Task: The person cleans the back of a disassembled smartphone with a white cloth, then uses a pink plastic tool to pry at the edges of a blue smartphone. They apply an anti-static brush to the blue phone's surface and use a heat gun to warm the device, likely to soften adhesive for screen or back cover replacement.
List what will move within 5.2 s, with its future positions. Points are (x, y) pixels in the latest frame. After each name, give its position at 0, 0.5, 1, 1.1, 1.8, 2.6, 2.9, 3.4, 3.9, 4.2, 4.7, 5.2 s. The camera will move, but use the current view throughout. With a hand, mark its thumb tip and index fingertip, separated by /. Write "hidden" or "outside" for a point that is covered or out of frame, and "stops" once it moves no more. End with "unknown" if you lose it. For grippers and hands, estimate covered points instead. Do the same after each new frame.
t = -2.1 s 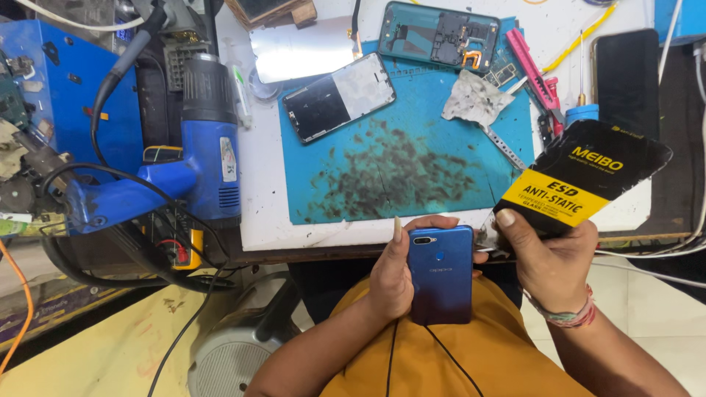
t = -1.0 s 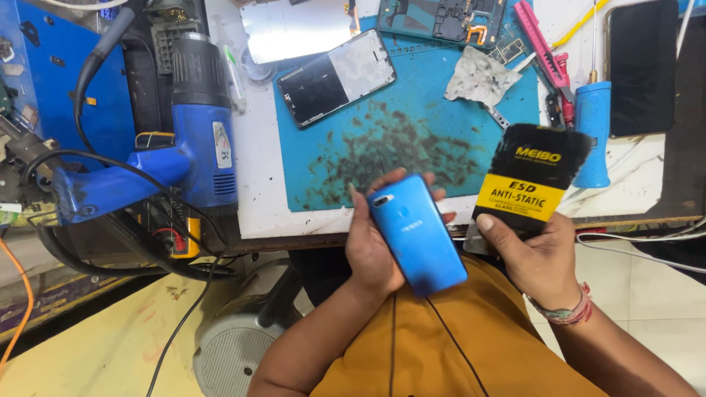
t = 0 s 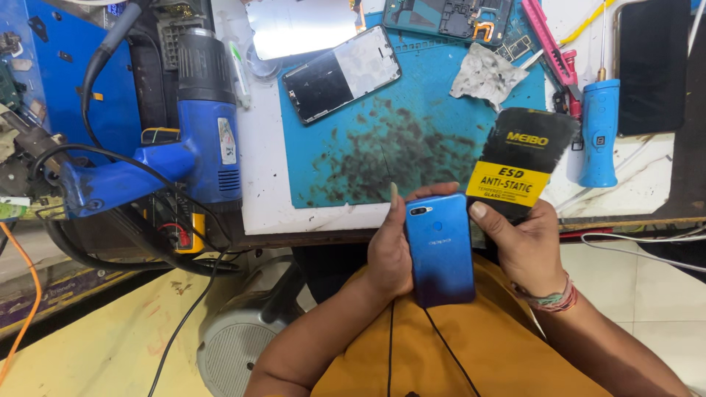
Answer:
blue Oppo smartphone: (440, 250) (449, 258) (454, 271) (455, 271) (460, 276) (476, 285) (477, 283) (460, 275) (459, 274) (458, 274) (469, 277) (473, 282)
black and yellow MEIBO anti-static screen protector card: (515, 170) (529, 171) (529, 203) (528, 194) (536, 203) (514, 210) (611, 128) (604, 157) (605, 169) (568, 191) (526, 201) (516, 203)
left hand: (389, 192)/(448, 187) (393, 210)/(477, 235) (405, 220)/(481, 249) (405, 219)/(481, 249) (420, 218)/(489, 250) (444, 229)/(508, 265) (440, 229)/(505, 266) (411, 219)/(490, 251) (408, 219)/(488, 248) (410, 219)/(489, 249) (432, 221)/(498, 257) (439, 226)/(504, 265)
right hand: (476, 211)/(471, 196) (490, 215)/(486, 211) (503, 241)/(497, 222) (502, 236)/(496, 216) (510, 244)/(500, 219) (492, 237)/(485, 217) (551, 185)/(550, 165) (540, 204)/(545, 189) (536, 209)/(540, 197) (513, 230)/(513, 210) (501, 231)/(495, 202) (499, 241)/(488, 223)

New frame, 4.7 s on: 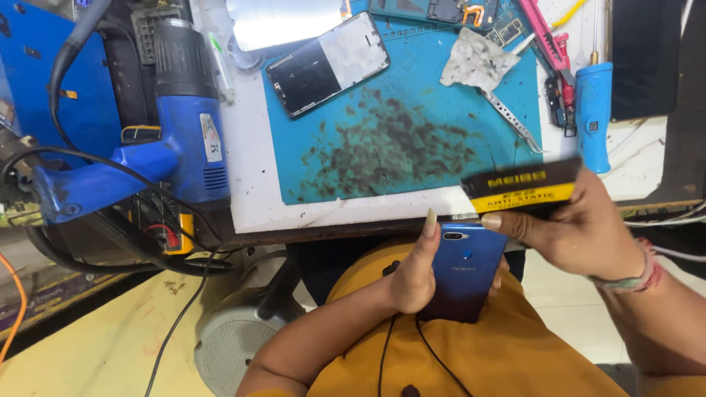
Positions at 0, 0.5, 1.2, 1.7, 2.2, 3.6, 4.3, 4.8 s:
blue Oppo smartphone: (463, 270) (466, 275) (479, 282) (468, 274) (465, 272) (428, 222) (421, 211) (429, 214)
black and yellow MEIBO anti-static screen protector card: (518, 193) (509, 195) (498, 208) (508, 175) (508, 183) (506, 31) stops
left hand: (425, 214)/(492, 249) (432, 220)/(498, 257) (452, 229)/(504, 266) (435, 219)/(498, 258) (431, 217)/(497, 251) (364, 184)/(455, 199) (359, 181)/(429, 171) (374, 180)/(436, 174)
right hand: (494, 223)/(487, 194) (492, 234)/(481, 216) (487, 239)/(486, 225) (504, 231)/(489, 212) (507, 238)/(487, 216) (490, 118)/(524, 66) (433, 212)/(451, 187) (425, 222)/(430, 210)

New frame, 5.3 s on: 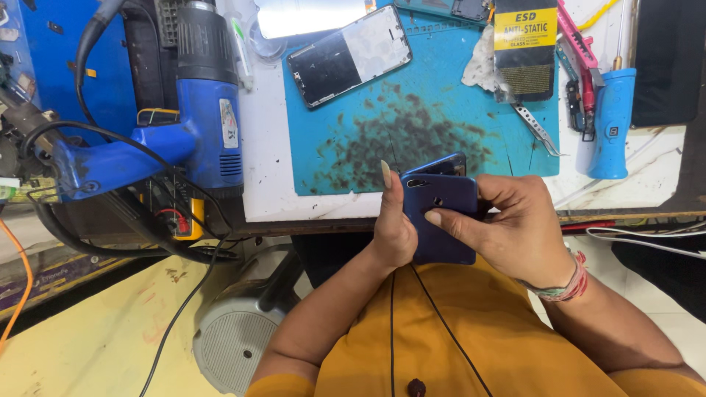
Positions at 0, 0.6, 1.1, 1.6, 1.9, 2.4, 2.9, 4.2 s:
blue Oppo smartphone: (440, 215) (441, 215) (440, 215) (436, 211) (431, 206) (386, 171) (390, 171) (391, 180)
left hand: (385, 173)/(448, 176) (388, 171)/(444, 172) (385, 172)/(445, 172) (391, 187)/(421, 165) (359, 164)/(451, 168) (299, 152)/(379, 123) (308, 168)/(372, 122) (292, 178)/(389, 124)
right hand: (438, 219)/(438, 205) (437, 219)/(438, 206) (437, 220)/(437, 206) (438, 214)/(444, 202) (482, 192)/(483, 173) (457, 204)/(450, 176) (451, 205)/(451, 163) (472, 223)/(461, 178)

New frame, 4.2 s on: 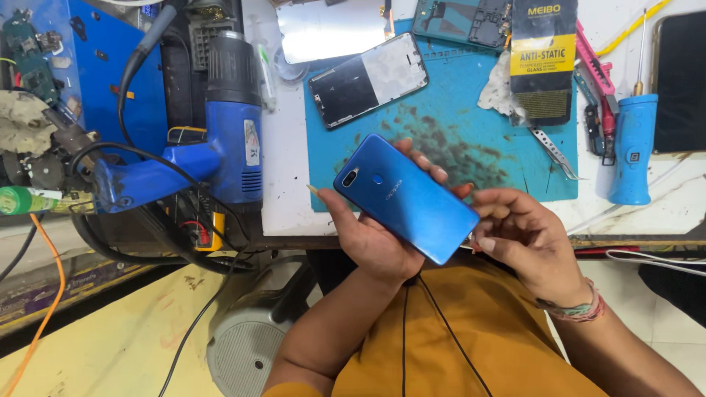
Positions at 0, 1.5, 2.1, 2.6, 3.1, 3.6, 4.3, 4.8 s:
blue Oppo smartphone: (406, 198) (433, 169) (433, 178) stops
blue heat gun: (232, 139) (232, 139) (223, 136) (223, 127) (220, 149) (331, 219) (489, 147) (526, 97)
left hand: (311, 194)/(405, 145) (396, 174)/(376, 144) (174, 192)/(154, 149) (184, 171)/(169, 150) (164, 176)/(153, 154) (264, 312)/(259, 236) (214, 241)/(179, 189) (323, 363)/(337, 339)
right hand: (485, 242)/(474, 198) (445, 242)/(434, 220) (464, 223)/(459, 207) (470, 231)/(465, 217) (469, 233)/(465, 218) (413, 266)/(426, 233) (465, 223)/(490, 104) (470, 158)/(520, 71)

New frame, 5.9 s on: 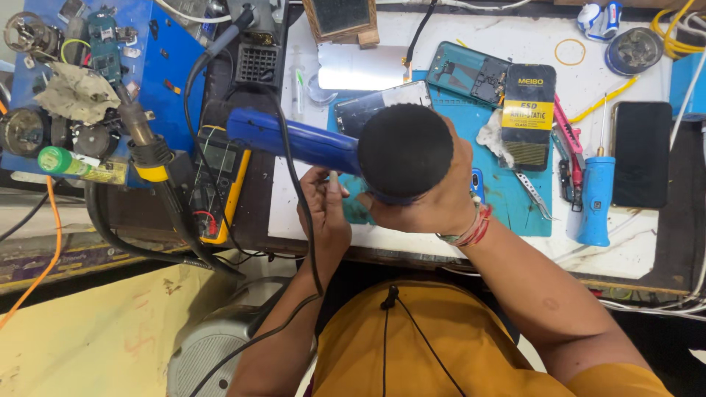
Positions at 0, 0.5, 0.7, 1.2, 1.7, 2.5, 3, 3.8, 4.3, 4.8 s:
blue Oppo smartphone: (477, 185) (477, 185) (477, 185) (477, 185) (477, 185) (477, 185) (477, 185) (477, 185) (477, 185) (428, 197)
blue heat gun: (386, 154) (501, 141) (418, 158) (448, 149) (507, 141) (393, 156) (402, 133) (463, 143) (301, 237) (267, 151)
left hand: (335, 183)/(331, 165) (353, 191)/(345, 174) (352, 189)/(345, 176) (353, 193)/(345, 175) (352, 193)/(344, 176) (358, 209)/(346, 191) (295, 182)/(280, 165) (399, 144)/(416, 109) (258, 264)/(270, 212) (228, 172)/(237, 139)
right hand: (370, 202)/(393, 126) (447, 180)/(495, 114) (390, 196)/(424, 127) (410, 186)/(450, 120) (456, 177)/(508, 112) (368, 202)/(400, 128) (372, 180)/(407, 106) (432, 184)/(482, 103) (342, 291)/(342, 234) (428, 228)/(432, 180)

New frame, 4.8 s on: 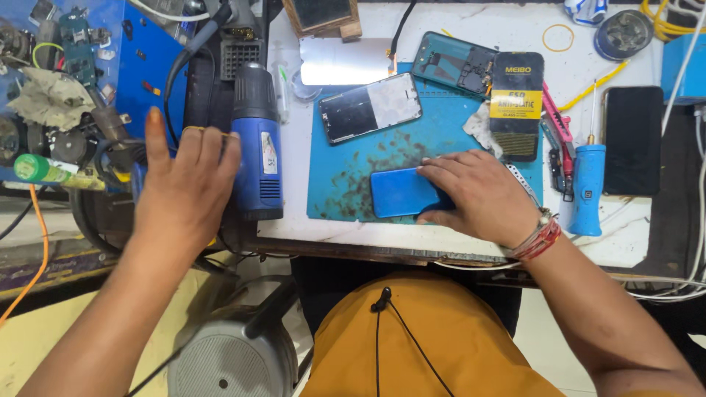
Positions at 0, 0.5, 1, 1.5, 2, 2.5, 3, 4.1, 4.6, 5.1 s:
blue Oppo smartphone: (419, 190) (413, 179) (416, 178) (416, 174) (416, 178) (414, 173) (415, 172) (443, 181) (427, 247) (392, 186)
black and yellow MEIBO anti-static screen protector card: (515, 106) (515, 106) (515, 106) (515, 106) (515, 106) (515, 106) (515, 106) (515, 106) (515, 106) (523, 94)
left hand: (215, 172)/(223, 139) (194, 265)/(173, 272) (388, 271)/(382, 249) (443, 248)/(407, 196) (457, 254)/(409, 200) (457, 251)/(411, 203) (460, 251)/(411, 201) (443, 257)/(428, 216) (379, 192)/(430, 207) (306, 169)/(399, 139)
right hand: (422, 221)/(424, 171) (418, 206)/(425, 176) (420, 205)/(419, 189) (418, 198)/(418, 185) (419, 199)/(418, 186) (419, 196)/(416, 182) (420, 195)/(418, 182) (459, 209)/(451, 186) (460, 232)/(444, 220) (506, 125)/(539, 101)

